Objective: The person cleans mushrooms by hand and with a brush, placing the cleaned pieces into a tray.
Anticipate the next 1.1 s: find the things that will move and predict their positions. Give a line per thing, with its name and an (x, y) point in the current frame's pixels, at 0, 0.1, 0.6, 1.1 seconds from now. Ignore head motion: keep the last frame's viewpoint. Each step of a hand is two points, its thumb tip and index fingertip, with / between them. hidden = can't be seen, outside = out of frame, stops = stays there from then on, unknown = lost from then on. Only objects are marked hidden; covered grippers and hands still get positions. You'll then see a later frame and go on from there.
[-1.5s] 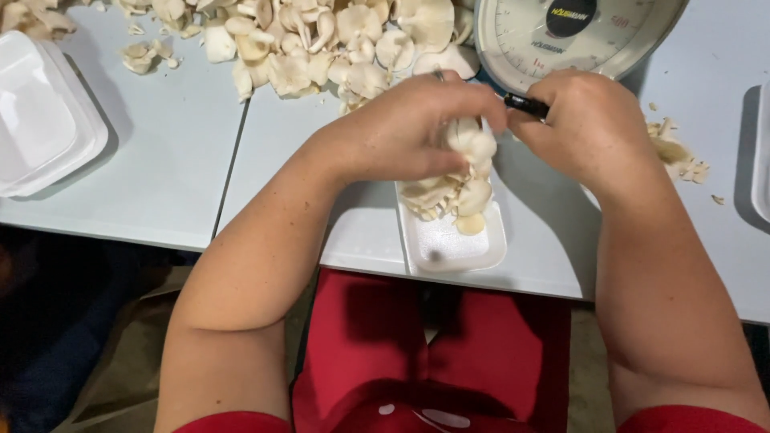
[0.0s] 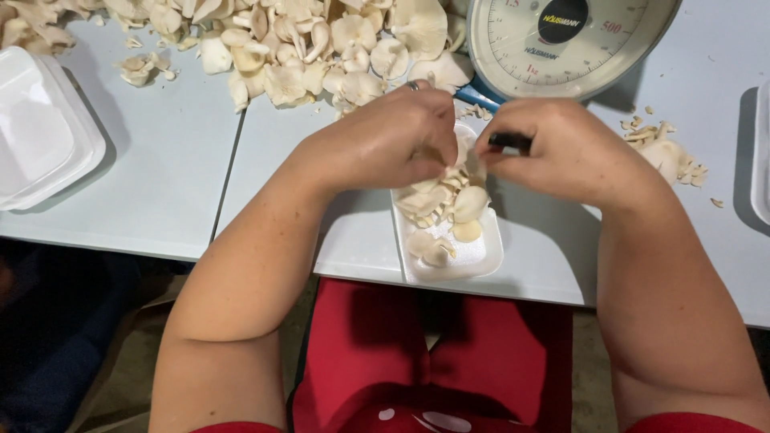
small black-handled cleaning tool: (509, 142) (502, 147) (493, 142) (540, 105)
left hand: (439, 170)/(445, 174) (445, 153)/(450, 157) (451, 139)/(448, 147) (430, 121)/(443, 129)
right hand: (490, 158)/(481, 162) (486, 165)/(473, 170) (481, 151)/(464, 144) (517, 114)/(543, 129)

